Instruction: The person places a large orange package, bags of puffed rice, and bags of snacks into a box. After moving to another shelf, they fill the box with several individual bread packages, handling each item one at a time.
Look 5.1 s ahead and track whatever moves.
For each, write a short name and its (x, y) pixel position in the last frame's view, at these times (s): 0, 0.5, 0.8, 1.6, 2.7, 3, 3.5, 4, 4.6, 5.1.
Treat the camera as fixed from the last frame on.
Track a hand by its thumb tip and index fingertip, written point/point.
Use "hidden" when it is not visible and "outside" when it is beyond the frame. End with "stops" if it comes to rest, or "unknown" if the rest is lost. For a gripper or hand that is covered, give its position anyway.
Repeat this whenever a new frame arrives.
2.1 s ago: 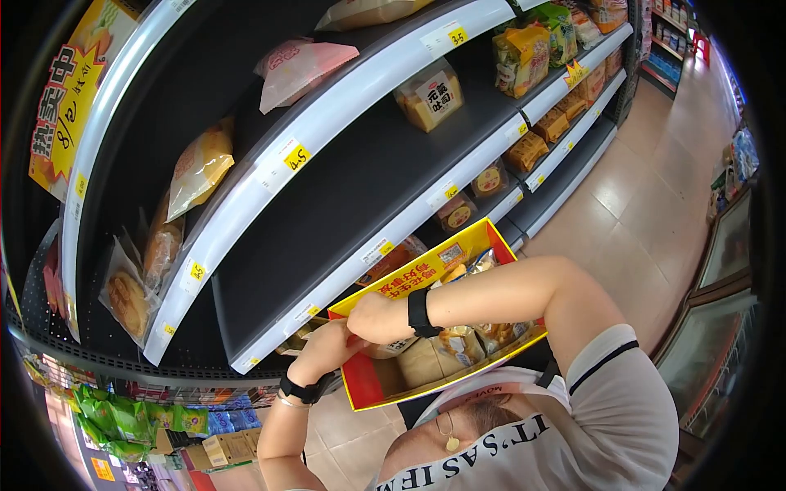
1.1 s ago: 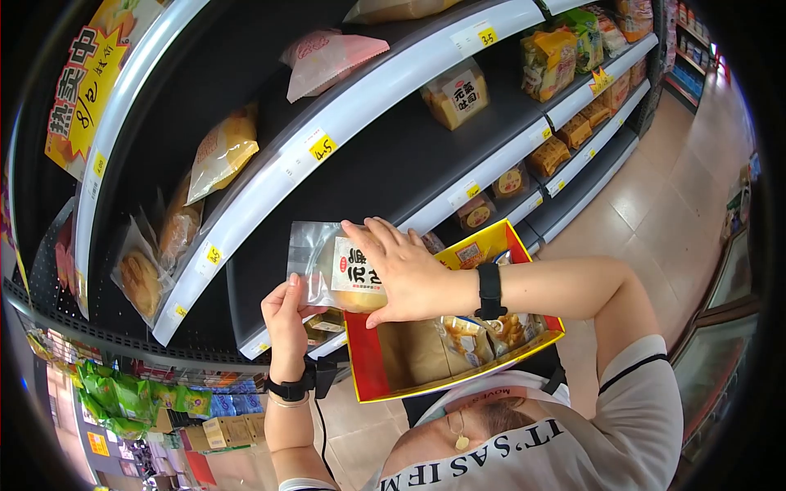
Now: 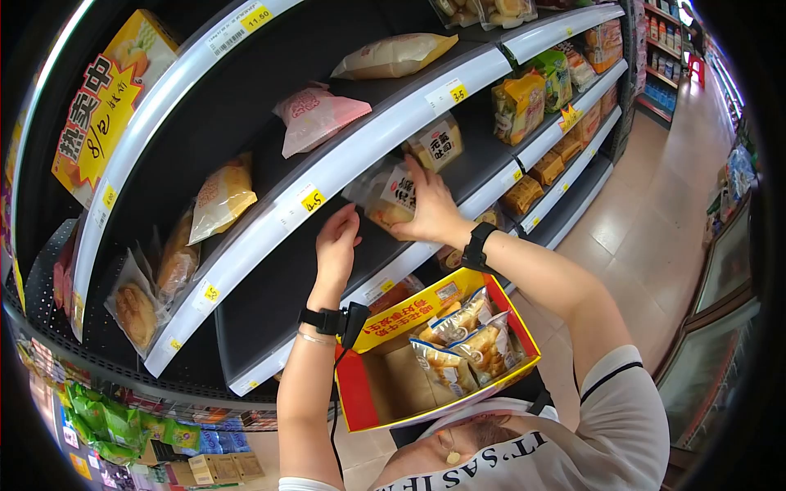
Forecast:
toast loaf in clear bag with white label: (388, 195) (419, 176) (417, 179) (416, 180) (456, 147) (451, 153) stops
left hand: (354, 214)/(355, 207) (333, 295)/(334, 285) (328, 319)/(328, 309) (409, 217)/(389, 201) (450, 170)/(425, 141) (425, 167)/(411, 144) (418, 167)/(416, 147) (407, 171)/(407, 147) (387, 193)/(389, 172) (347, 350)/(350, 331)
right hand: (396, 225)/(412, 155) (425, 206)/(446, 141) (424, 209)/(440, 141) (430, 213)/(440, 144) (452, 175)/(483, 120) (445, 183)/(478, 128) (450, 189)/(482, 133) (454, 190)/(484, 135) (495, 198)/(504, 162) (503, 292)/(491, 264)

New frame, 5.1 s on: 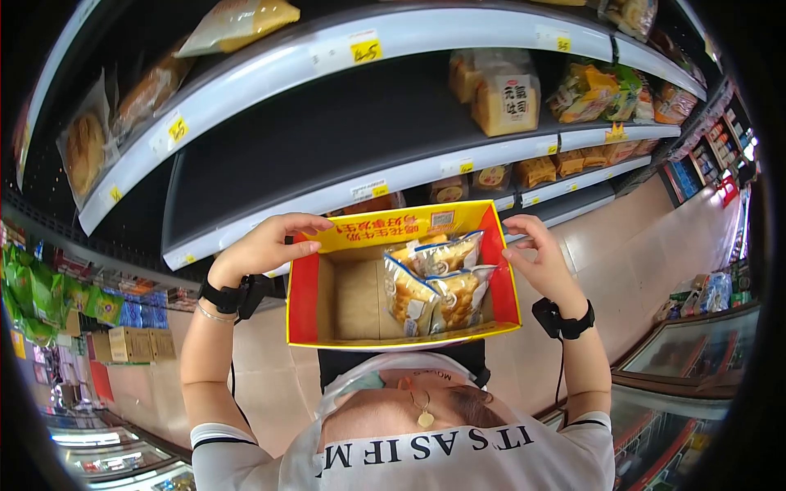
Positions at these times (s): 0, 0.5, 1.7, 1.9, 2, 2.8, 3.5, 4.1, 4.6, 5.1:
square golden bread in clear wrapper with brown band: (424, 245) (424, 245) hidden hidden hidden (354, 234) (395, 141) (386, 124) (371, 127) (366, 129)
yellow and red cardboard box: (403, 279) (399, 286) (381, 288) (381, 287) (381, 288) (379, 298) (383, 288) stops
left hand: (318, 249)/(328, 227) (287, 295)/(311, 288) (294, 315)/(302, 291) (297, 316)/(304, 292) (297, 315)/(304, 291) (299, 314)/(303, 282) stops
right hand: (509, 253)/(510, 219) (491, 273)/(485, 241) (362, 265)/(365, 264) (362, 271)/(364, 268) (362, 273)/(363, 270) (375, 216)/(382, 209) (443, 100)/(444, 103) (402, 80)/(408, 79) (365, 135)/(391, 86) (374, 153)/(389, 102)

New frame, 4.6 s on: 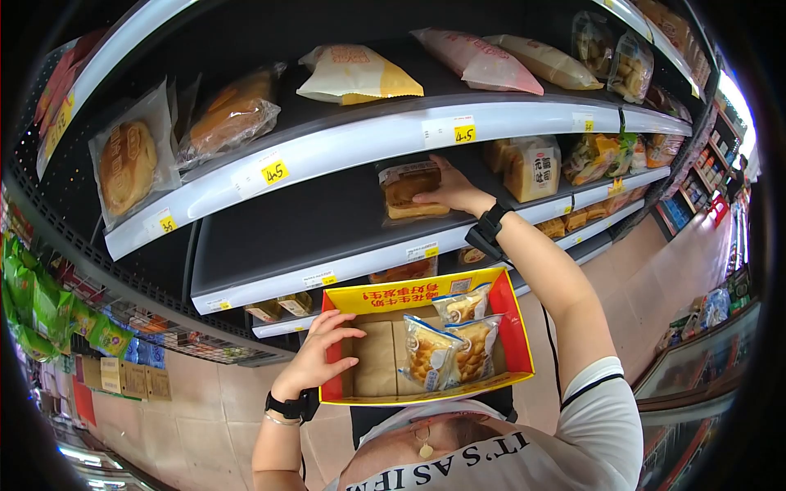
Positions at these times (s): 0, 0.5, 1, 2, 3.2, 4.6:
square golden bread in clear wrapper with brown band: (413, 191) (411, 193) (413, 194) (430, 197) stops
blue-edged bread packet: (430, 354) (430, 354) (430, 354) (430, 354) (425, 339) (321, 249)
left hand: (356, 364)/(362, 337) (356, 363)/(363, 337) (357, 363)/(364, 336) (353, 364)/(361, 338) (351, 362)/(359, 336) (280, 260)/(295, 255)
right hand: (416, 200)/(436, 154) (426, 217)/(438, 171) (450, 214)/(458, 185) (456, 230)/(459, 223) (423, 332)/(437, 319) (406, 234)/(398, 239)

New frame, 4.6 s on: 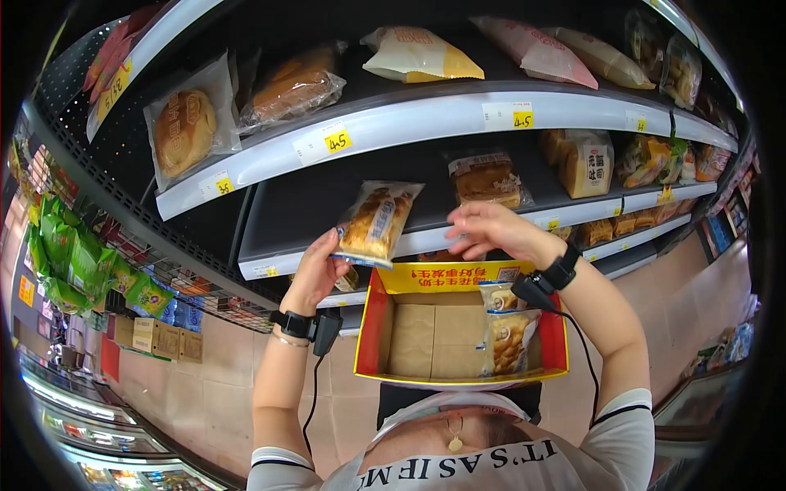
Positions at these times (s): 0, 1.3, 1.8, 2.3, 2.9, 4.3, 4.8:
blue-edged bread packet: (376, 222) (392, 186) stops
blue-edged bread packet: (508, 342) (508, 342) (492, 327) (443, 319) (382, 276) (324, 194) (322, 203)
left hand: (333, 230)/(348, 228) (355, 216)/(340, 191) (407, 278)/(417, 266) (426, 302)/(425, 292) (328, 239)/(334, 248) (313, 202)/(314, 203) (313, 212)/(305, 216)
right hand: (461, 214)/(451, 219) (524, 308)/(523, 306) (507, 320)/(507, 312) (433, 293)/(447, 286) (411, 302)/(392, 277) (515, 286)/(515, 275) (521, 286)/(519, 281)

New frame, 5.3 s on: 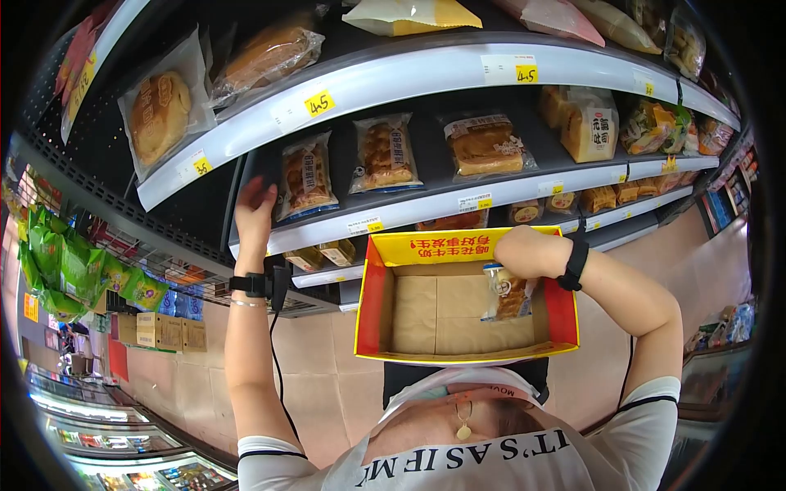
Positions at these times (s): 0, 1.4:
blue-edged bread packet: (508, 292) (388, 257)
left hand: (277, 187)/(265, 179) (323, 265)/(361, 257)
right hand: (515, 262)/(515, 261) (453, 192)/(450, 202)

